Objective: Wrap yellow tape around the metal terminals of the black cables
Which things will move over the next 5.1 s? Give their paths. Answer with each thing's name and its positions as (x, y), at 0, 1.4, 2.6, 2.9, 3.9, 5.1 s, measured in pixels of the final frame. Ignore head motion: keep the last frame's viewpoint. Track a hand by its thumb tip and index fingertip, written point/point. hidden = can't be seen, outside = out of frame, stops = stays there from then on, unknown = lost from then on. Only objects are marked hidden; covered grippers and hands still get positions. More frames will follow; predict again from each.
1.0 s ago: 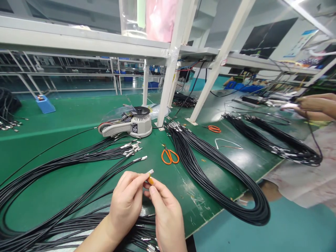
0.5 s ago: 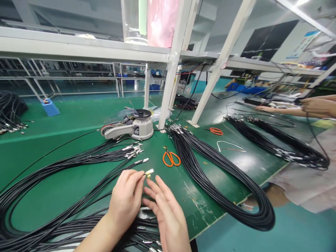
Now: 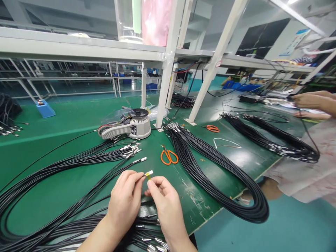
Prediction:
black cable with metal terminal: (148, 173) (151, 176) (163, 194) (166, 200) (165, 196) (161, 201)
piece of yellow tape: (149, 178) (149, 179) (161, 196) (163, 196) (168, 196) hidden
left hand: (141, 178)/(145, 176) (151, 179)/(147, 191) (161, 196)/(158, 202) (165, 199)/(163, 214) (162, 194)/(163, 203) (145, 170)/(148, 171)
right hand: (148, 179)/(147, 183) (151, 179)/(150, 183) (165, 191)/(167, 198) (168, 199)/(169, 207) (172, 192)/(173, 198) (180, 188)/(179, 196)

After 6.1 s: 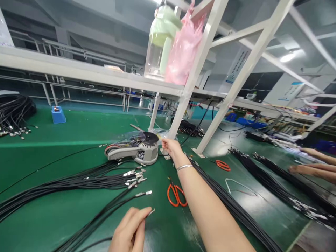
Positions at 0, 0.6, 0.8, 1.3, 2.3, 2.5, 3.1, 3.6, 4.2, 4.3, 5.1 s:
black cable with metal terminal: (151, 211) (159, 235) (159, 233) (160, 235) (161, 232) (161, 234) (162, 237) (164, 243) (165, 243) (165, 243) outside
piece of yellow tape: (161, 139) outside outside (160, 250) (162, 245) (162, 246) (164, 247) (162, 249) (162, 248) (163, 248) outside
left hand: (145, 220)/(153, 214) (155, 237)/(158, 239) (153, 238)/(158, 238) (152, 241)/(159, 247) (151, 240)/(159, 232) (149, 243)/(160, 233) (153, 248)/(161, 243) (156, 247)/outside (164, 248)/outside (165, 249)/outside outside
right hand: (162, 136)/(161, 137) outside outside/(160, 249) outside/(157, 243) outside/(160, 243) outside/(160, 243) outside/(163, 248) outside (166, 251)/outside (166, 251)/outside outside

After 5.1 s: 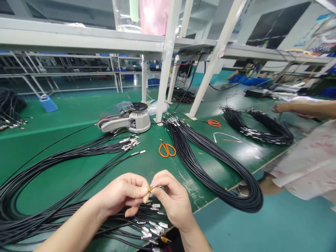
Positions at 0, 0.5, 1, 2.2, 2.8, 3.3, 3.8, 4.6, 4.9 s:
black cable with metal terminal: (152, 188) (159, 183) (156, 188) (161, 190) (158, 188) hidden hidden hidden hidden
piece of yellow tape: (150, 190) (159, 184) (160, 188) hidden hidden hidden hidden hidden hidden
black cable with metal terminal: hidden hidden hidden hidden (131, 147) (132, 154) (135, 164) (140, 166) (141, 169)
piece of yellow tape: hidden hidden hidden hidden hidden hidden (150, 105) (142, 175) (143, 178)
left hand: (150, 189)/(145, 199) (156, 186)/(160, 186) (140, 184)/(144, 181) (159, 190)/(159, 202) (133, 153)/(135, 156) unknown
right hand: (151, 186)/(152, 187) (162, 180)/(165, 188) (164, 184)/(166, 192) (164, 188)/(165, 197) (173, 173)/(171, 183) (153, 108)/(153, 110) (153, 105)/(152, 106) (146, 188)/(143, 176) (147, 188)/(143, 177)

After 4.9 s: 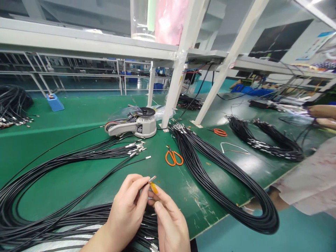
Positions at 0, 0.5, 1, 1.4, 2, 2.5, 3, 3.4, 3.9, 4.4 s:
piece of yellow tape: (154, 188) (156, 195) (155, 192) (155, 190) (151, 182) (153, 184) (145, 177) (152, 183) (151, 185) (152, 185)
left hand: (145, 187)/(153, 180) (149, 188)/(152, 188) (146, 192)/(157, 193) (145, 192)/(157, 189) (144, 189)/(152, 180) (147, 187)/(151, 183) (146, 182)/(146, 189) (146, 186)/(150, 187) (150, 186)/(148, 194) (152, 186)/(149, 196)
right hand: (158, 200)/(153, 187) (160, 210)/(155, 196) (156, 210)/(155, 192) (157, 208)/(153, 191) (162, 207)/(157, 189) (154, 188)/(150, 192) (154, 191)/(153, 196) (155, 187)/(154, 189) (154, 188)/(152, 193) (155, 187)/(152, 193)

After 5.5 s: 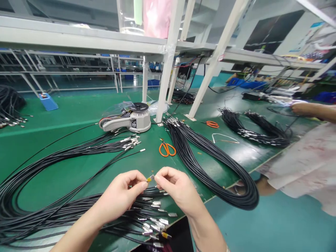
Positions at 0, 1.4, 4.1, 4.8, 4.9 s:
black cable with metal terminal: (151, 178) (152, 188) (151, 184) stops
piece of yellow tape: (149, 180) (157, 187) (153, 183) stops
white twist tie: (222, 135) (222, 135) (212, 136) (148, 163) (150, 180)
left hand: (149, 181)/(147, 186) (146, 190)/(146, 198) unknown
right hand: (154, 175)/(156, 182) (161, 183)/(162, 190) (204, 150)/(199, 153) (158, 176)/(154, 176) (162, 177)/(155, 171)

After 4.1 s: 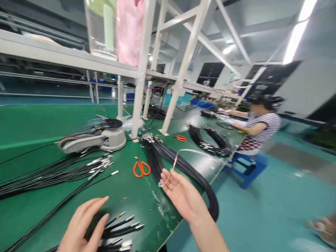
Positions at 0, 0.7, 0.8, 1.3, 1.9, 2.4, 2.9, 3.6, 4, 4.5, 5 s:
black cable with metal terminal: (119, 216) (119, 216) (119, 216) (119, 216) (119, 216) (119, 216) (119, 216) (119, 216) (112, 209) (111, 214) (110, 215)
piece of yellow tape: (121, 215) (121, 215) (121, 215) hidden hidden hidden hidden hidden (109, 214) (106, 219) (104, 221)
white twist tie: (177, 154) (101, 201) (99, 229) (82, 238) (91, 219) (101, 216) (110, 213) outside (155, 241) stops
right hand: (171, 169)/(167, 172) (123, 210)/(120, 210) (127, 211)/(121, 205) (102, 231)/(101, 234) (104, 227)/(97, 233) (106, 228)/(99, 232) (108, 226)/(101, 219) (166, 220)/(164, 218) (118, 227)/(118, 232) (106, 228)/(106, 234) (104, 225)/(105, 234)

